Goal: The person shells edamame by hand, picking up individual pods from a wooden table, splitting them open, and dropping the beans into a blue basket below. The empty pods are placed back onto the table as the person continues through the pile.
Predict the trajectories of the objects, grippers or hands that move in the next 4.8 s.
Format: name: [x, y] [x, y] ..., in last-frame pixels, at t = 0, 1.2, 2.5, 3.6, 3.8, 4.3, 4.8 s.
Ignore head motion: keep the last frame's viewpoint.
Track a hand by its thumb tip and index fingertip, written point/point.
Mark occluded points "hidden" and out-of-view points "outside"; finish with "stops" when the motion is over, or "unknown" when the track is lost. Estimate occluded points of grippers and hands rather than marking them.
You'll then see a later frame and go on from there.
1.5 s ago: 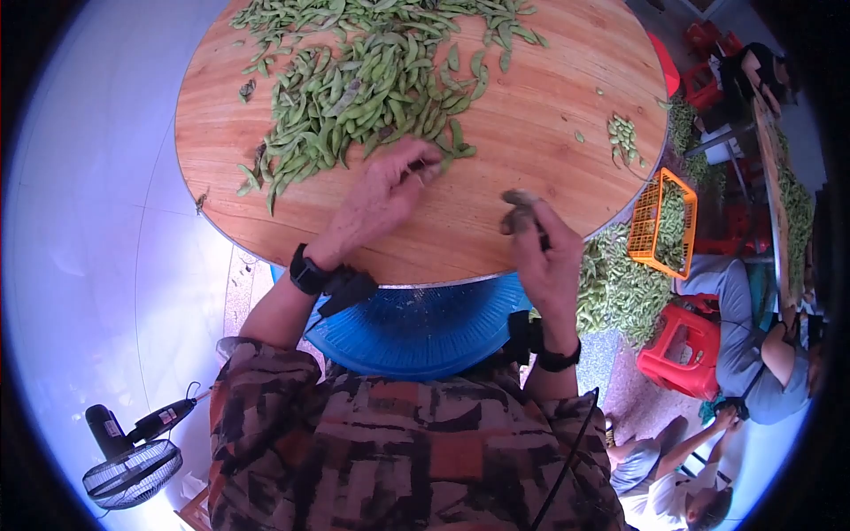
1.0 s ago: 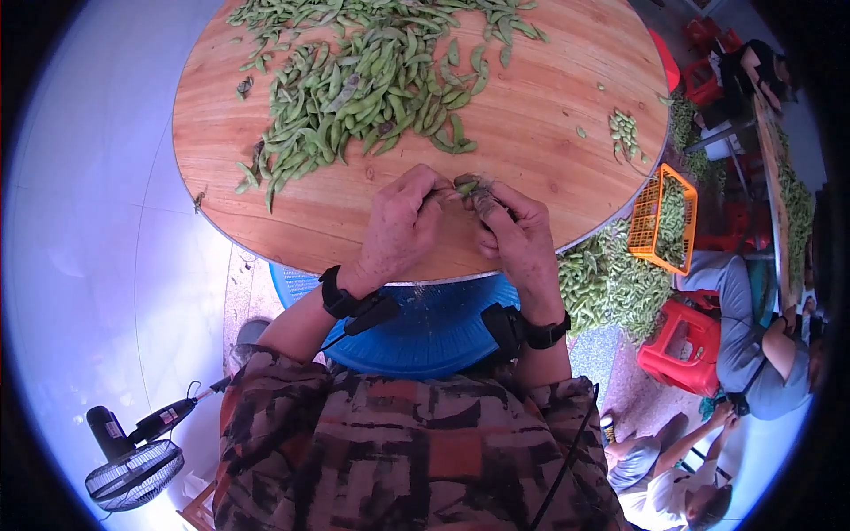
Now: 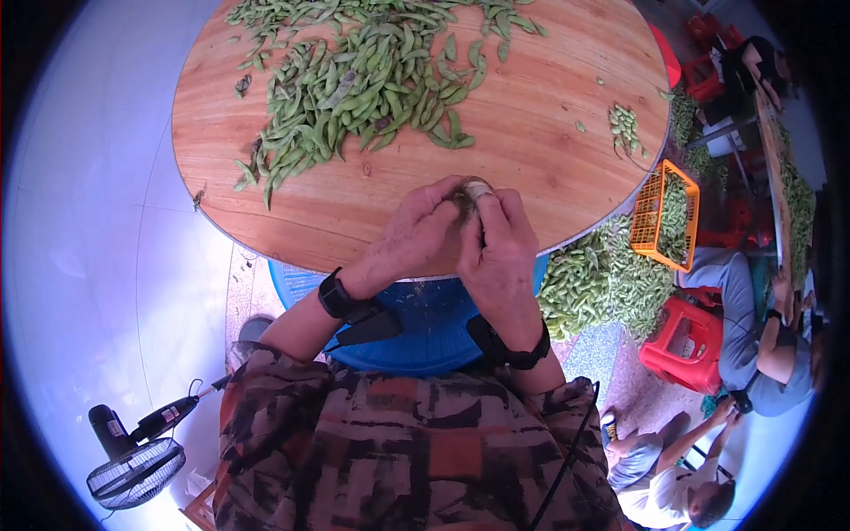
small black peeling tool: [481, 226] [609, 234] [504, 227] [510, 237] [501, 243] [526, 244] [619, 255]
green edamame pod: hidden hidden [444, 153] [474, 204] [473, 216] [503, 209] hidden
left hand: [456, 207]/[477, 188] [459, 79]/[466, 56] [420, 163]/[421, 157] [466, 222]/[455, 214] [462, 224]/[459, 208] [455, 245]/[486, 219] [451, 195]/[458, 181]
right hand: [475, 213]/[471, 187] [608, 221]/[607, 200] [485, 216]/[475, 196] [484, 231]/[481, 222] [488, 232]/[484, 219] [518, 225]/[519, 198] [618, 249]/[615, 237]

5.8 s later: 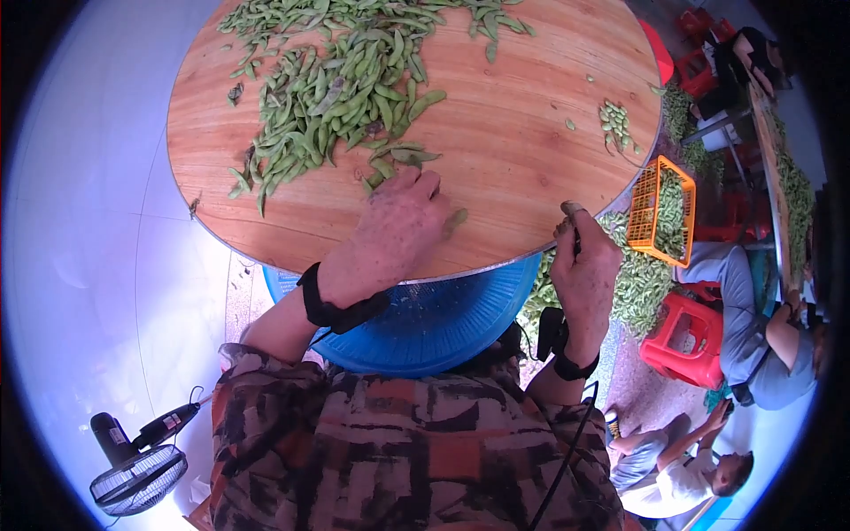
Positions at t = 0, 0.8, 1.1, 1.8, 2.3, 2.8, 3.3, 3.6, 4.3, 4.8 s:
small black peeling tool: [575, 238] [546, 208] [572, 205] [530, 239] [524, 246] [495, 262] [607, 279] [606, 261] [531, 230] [519, 238]
green edamame pod: [456, 219] [499, 202] [521, 193] [488, 212] [479, 229] [467, 240] hidden hidden hidden hidden
dark-tipped edamame pod: hidden [476, 200] [476, 200] [476, 200] [476, 200] [476, 200] [476, 200] [480, 212] [489, 208] [489, 218]
left hand: [434, 225]/[435, 211] [482, 203]/[498, 193] [476, 168]/[479, 159] [473, 217]/[476, 211] [474, 234]/[474, 236] [455, 238]/[472, 228] [452, 248]/[459, 239] [475, 197]/[466, 187] [469, 202]/[474, 203] [479, 199]/[484, 210]
right hand: [570, 225]/[568, 206] [519, 195]/[517, 181] [546, 185]/[543, 175] [506, 226]/[493, 200] [496, 236]/[484, 218] [487, 245]/[476, 221] [599, 276]/[589, 259] [598, 252]/[592, 230] [508, 217]/[495, 196] [512, 215]/[498, 200]

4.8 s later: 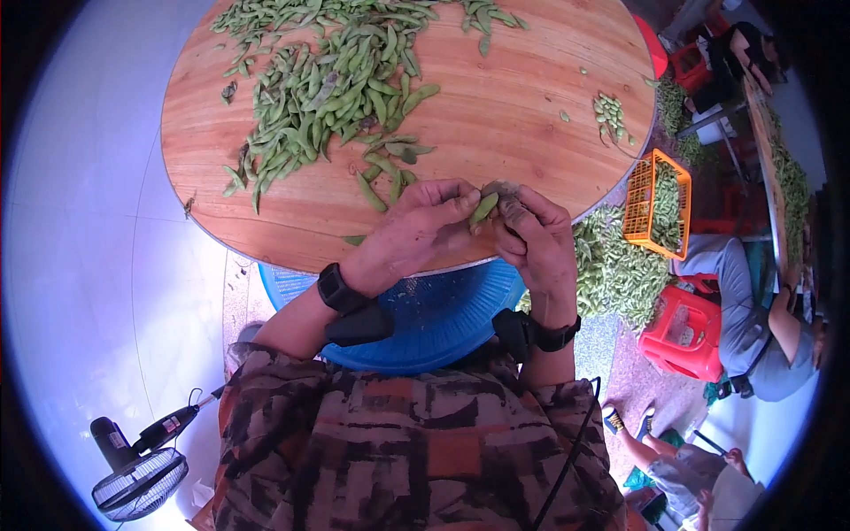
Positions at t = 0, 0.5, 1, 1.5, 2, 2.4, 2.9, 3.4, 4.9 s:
small black peeling tool: [515, 228] [532, 216] [513, 220] [483, 234] [461, 240] [499, 255] [574, 252] [526, 248] [481, 242]
dark-tipped edamame pod: [485, 207] [487, 209] [471, 195] [461, 209] [438, 227] [456, 243] hidden hidden hidden
green edamame pod: hidden hidden hidden hidden hidden [434, 245] [434, 245] [447, 236] [451, 216]
left hand: [474, 190]/[480, 201] [477, 200]/[483, 210] [471, 202]/[477, 193] [461, 219]/[463, 198] [426, 232]/[437, 216] [393, 258]/[411, 253] [402, 243]/[424, 222] [424, 249]/[436, 233] [430, 229]/[440, 202]
right hand: [508, 205]/[493, 191] [506, 211]/[493, 198] [492, 211]/[491, 187] [476, 234]/[481, 184] [454, 242]/[452, 194] [487, 262]/[478, 214] [562, 246]/[559, 231] [507, 239]/[501, 219] [467, 232]/[458, 213]

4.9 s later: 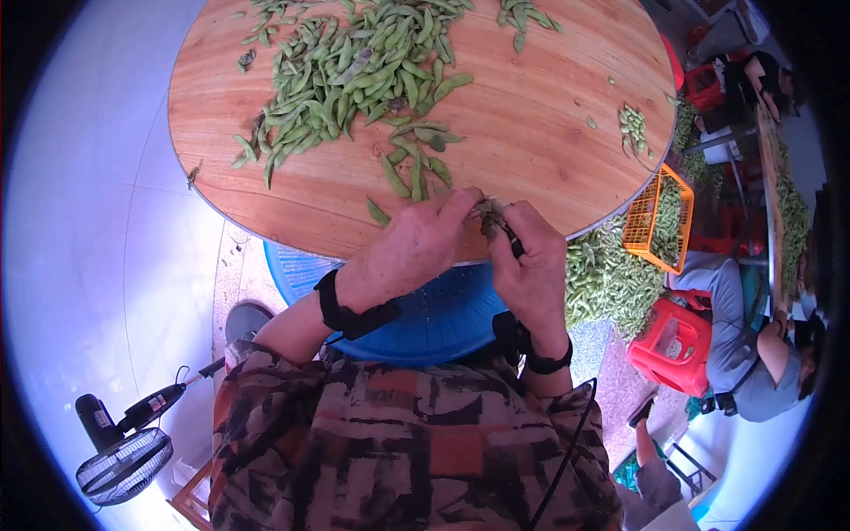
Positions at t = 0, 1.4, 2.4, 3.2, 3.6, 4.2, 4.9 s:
small black peeling tool: [511, 239] [573, 213] [543, 227] [532, 231] [540, 230] [524, 233] [504, 240]
green edamame pod: [483, 210] [537, 180] hidden hidden hidden hidden hidden
green edamame pod: hidden hidden [492, 190] [491, 224] [492, 221] [484, 204] [480, 204]
left hand: [458, 220]/[472, 194] [438, 167]/[490, 193] [454, 195]/[477, 184] [464, 228]/[478, 223] [464, 233]/[480, 224] [469, 198]/[473, 211] [474, 195]/[492, 194]
right hand: [498, 228]/[491, 208] [547, 202]/[552, 179] [520, 217]/[513, 187] [519, 226]/[498, 208] [512, 225]/[498, 203] [502, 224]/[494, 204] [497, 220]/[493, 193]

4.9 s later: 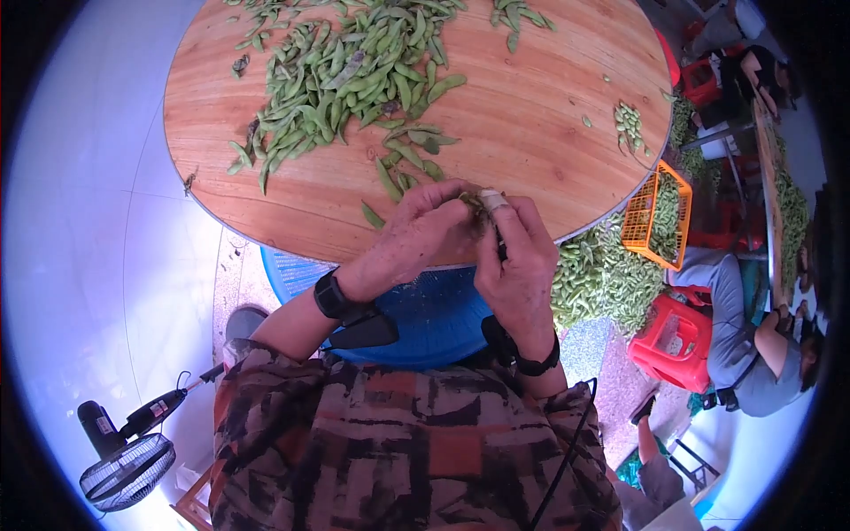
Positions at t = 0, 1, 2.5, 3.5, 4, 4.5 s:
small black peeling tool: [499, 242] [529, 221] [535, 231] [510, 227] [500, 231] [505, 225]
green edamame pod: hidden hidden [435, 172] [467, 212] [464, 202] [467, 210]
left hand: [469, 198]/[486, 196] [448, 190]/[475, 189] [418, 181]/[430, 162] [456, 231]/[461, 218] [442, 210]/[446, 207] [451, 210]/[452, 219]
right hand: [492, 222]/[487, 195] [503, 209]/[491, 191] [517, 216]/[508, 192] [481, 222]/[468, 215] [477, 227]/[473, 216] [474, 217]/[467, 199]

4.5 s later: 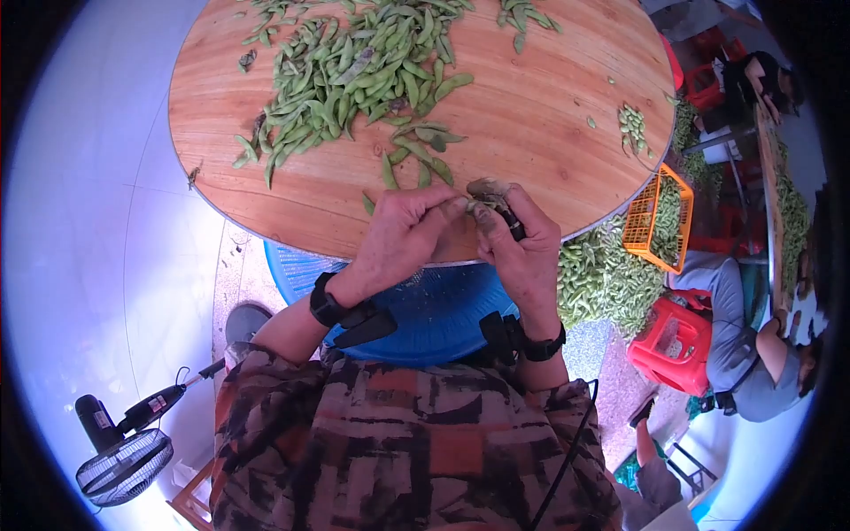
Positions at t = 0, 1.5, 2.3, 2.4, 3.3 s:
small black peeling tool: [511, 222] [489, 227] [511, 225] [529, 225] [533, 206]
green edamame pod: [474, 207] [468, 204] [474, 210] [494, 211] hidden
left hand: [457, 206]/[459, 216] [456, 207]/[466, 201] [450, 213]/[465, 203] [450, 232]/[465, 226] [448, 157]/[458, 143]
right hand: [481, 214]/[474, 196] [477, 223]/[474, 184] [488, 224]/[483, 182] [505, 221]/[505, 178] [509, 192]/[499, 176]

